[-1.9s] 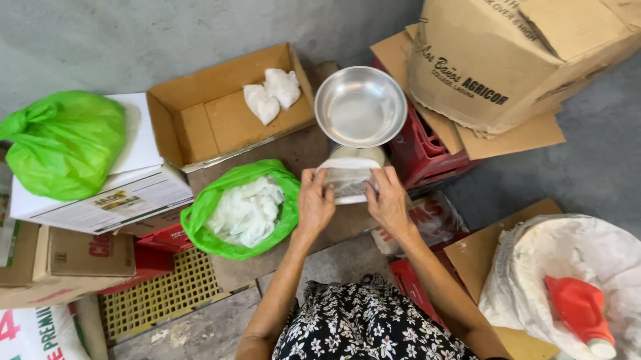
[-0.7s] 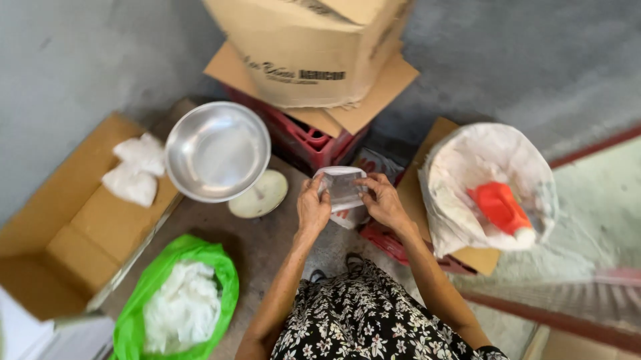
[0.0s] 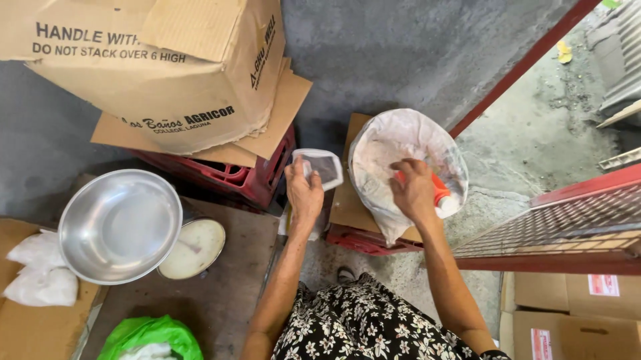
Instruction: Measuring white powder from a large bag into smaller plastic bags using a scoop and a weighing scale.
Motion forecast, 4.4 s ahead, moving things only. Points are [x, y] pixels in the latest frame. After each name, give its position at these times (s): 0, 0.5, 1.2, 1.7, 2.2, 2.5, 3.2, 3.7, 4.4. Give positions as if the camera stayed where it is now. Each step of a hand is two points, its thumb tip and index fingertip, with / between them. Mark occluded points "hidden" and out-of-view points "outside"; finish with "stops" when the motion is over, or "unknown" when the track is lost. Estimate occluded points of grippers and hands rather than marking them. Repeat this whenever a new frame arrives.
small clear plastic bag: [319, 169] [319, 194] [346, 176] hidden hidden hidden [338, 170] [331, 149] [275, 171]
red plastic scoop: [429, 187] [430, 188] [398, 180] [391, 178] [429, 177] [406, 167] [405, 172] [406, 171] [341, 176]
left hand: [314, 173]/[300, 155] [319, 192]/[307, 179] [363, 167]/[348, 162] [354, 167]/[348, 158] [357, 162]/[356, 153] [357, 163]/[356, 152] [345, 157]/[344, 150] [328, 135]/[326, 123] [259, 159]/[263, 136]
right hand: [393, 181]/[393, 167] [428, 182]/[439, 174] [400, 177]/[406, 169] [395, 174]/[402, 168] [434, 172]/[441, 167] [408, 163]/[415, 156] [410, 170]/[419, 167] [412, 173]/[423, 172] [357, 186]/[362, 180]

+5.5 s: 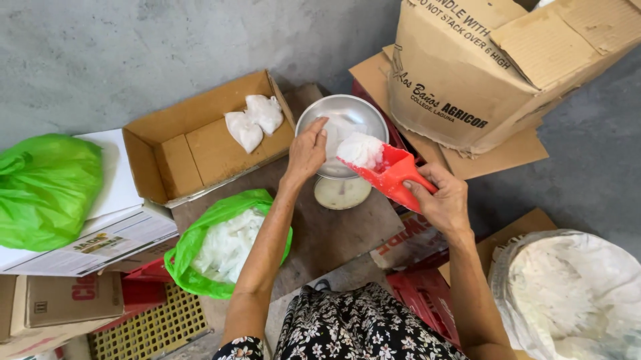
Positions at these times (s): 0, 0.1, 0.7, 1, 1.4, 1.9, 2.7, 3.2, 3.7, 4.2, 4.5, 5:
red plastic scoop: [391, 173] [382, 167] [368, 138] [365, 129] [356, 130] [361, 123] [362, 120] [355, 123] [367, 125] [376, 121] [397, 117] [435, 123]
left hand: [323, 129]/[325, 114] [324, 128]/[326, 118] [318, 124]/[322, 122] [322, 123]/[321, 116] [320, 118]/[321, 112] [321, 119]/[322, 112] [317, 118]/[319, 113] [317, 115]/[319, 109] [326, 122]/[327, 98] [324, 119]/[324, 101] [323, 111]/[321, 97] [344, 114]/[349, 113]
right hand: [408, 183]/[413, 176] [398, 177]/[405, 170] [380, 143]/[384, 132] [375, 135]/[380, 122] [365, 136]/[372, 127] [370, 126]/[370, 115] [370, 125]/[377, 115] [366, 130]/[371, 117] [381, 128]/[384, 120] [386, 129]/[395, 117] [416, 123]/[424, 112] [458, 133]/[470, 124]

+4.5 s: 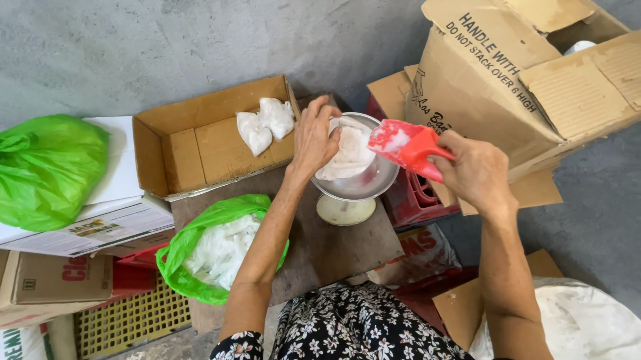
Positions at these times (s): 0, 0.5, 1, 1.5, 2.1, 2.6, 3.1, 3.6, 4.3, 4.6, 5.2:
small clear plastic bag: [346, 149] [350, 154] [359, 159] [350, 153] stops
red plastic scoop: [412, 148] [450, 160] [454, 160] [432, 171] [409, 173] [397, 168] [379, 169] [375, 167] [389, 167] [404, 169] [388, 156]
left hand: [338, 130]/[337, 116] [358, 133]/[363, 132] [383, 135]/[389, 140] [337, 159]/[316, 127] [333, 153]/[330, 150] [329, 150]/[328, 143] [334, 155]/[330, 146] [338, 155]/[335, 145] [325, 157]/[321, 143] [331, 154]/[321, 137] [325, 142]/[325, 133]
right hand: [430, 157]/[440, 147] [472, 174]/[486, 166] [477, 175]/[492, 168] [459, 182]/[470, 172] [430, 184]/[440, 173] [416, 176]/[423, 164] [397, 178]/[406, 170] [391, 180]/[401, 171] [409, 175]/[417, 166] [428, 179]/[440, 170] [401, 164]/[409, 154]

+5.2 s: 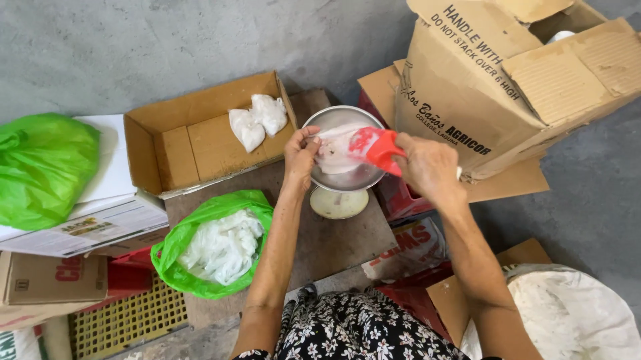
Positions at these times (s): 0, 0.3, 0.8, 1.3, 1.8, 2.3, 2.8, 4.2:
red plastic scoop: [380, 149] [370, 153] [373, 151] [386, 152] [381, 150] [388, 141] [389, 145] outside
left hand: [317, 138]/[318, 130] [322, 141]/[322, 132] [320, 139]/[316, 127] [323, 146]/[307, 128] [321, 149]/[317, 145] [316, 148]/[312, 138] [328, 153]/[330, 143] [483, 250]/[492, 240]
right hand: [392, 157]/[400, 147] [383, 162]/[388, 149] [392, 159]/[397, 149] [409, 161]/[415, 154] [400, 159]/[407, 149] [410, 150]/[420, 140] [412, 154]/[420, 146] outside

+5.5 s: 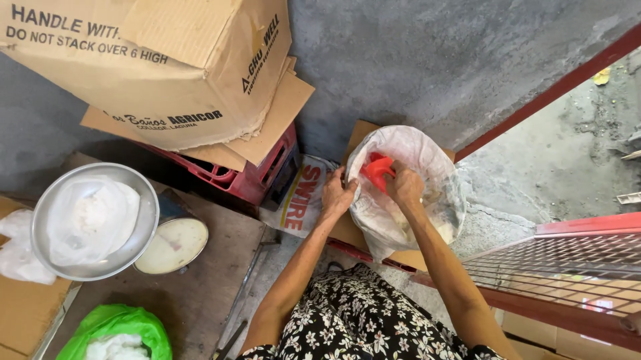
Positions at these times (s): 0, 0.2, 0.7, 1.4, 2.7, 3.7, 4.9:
small clear plastic bag: [93, 218] [93, 218] [93, 218] [93, 218] [93, 218] [89, 234] [81, 220]
red plastic scoop: [380, 172] [386, 178] [391, 186] [411, 180] [81, 249] [15, 273] [122, 220]
left hand: [356, 181]/[343, 166] [354, 180]/[340, 166] [352, 178]/[347, 170] [365, 188]/[355, 180] outside [42, 252]/[21, 243] [25, 271]/outside
right hand: [385, 175]/[391, 166] [394, 182]/[402, 176] [402, 199]/[412, 195] [425, 193]/[434, 189] [104, 238]/[87, 218] [33, 265]/[17, 258] [152, 215]/[146, 198]

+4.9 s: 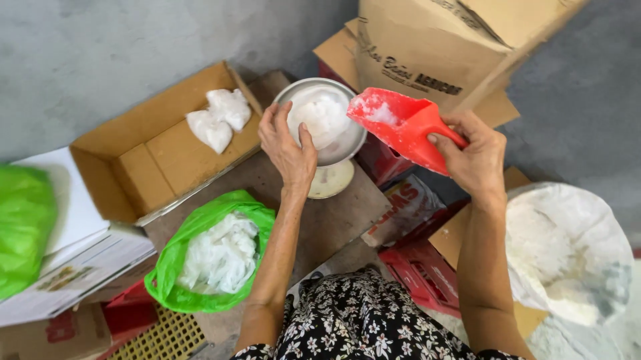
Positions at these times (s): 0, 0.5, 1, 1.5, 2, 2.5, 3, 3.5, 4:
small clear plastic bag: [320, 117] [320, 117] [320, 117] [320, 117] [320, 117] [320, 117] [320, 117] [307, 120] [314, 120]
red plastic scoop: [406, 128] [589, 240] [559, 237] [535, 219] [555, 233] [590, 219] [455, 138] [345, 106] [371, 113]
left hand: [302, 127]/[286, 103] [439, 170]/[446, 155] [498, 226]/[494, 209] [504, 221]/[500, 205] [499, 220]/[496, 203] [522, 225]/[526, 199] [348, 143]/[342, 125] [288, 125]/[270, 110] [292, 119]/[277, 96]
right hand: [434, 136]/[445, 121] [613, 253]/[627, 250] [571, 242]/[581, 241] [543, 226]/[552, 221] [568, 245]/[578, 244] [612, 241]/[624, 240] [485, 148]/[496, 127] [362, 110]/[366, 109] [397, 120]/[402, 105]

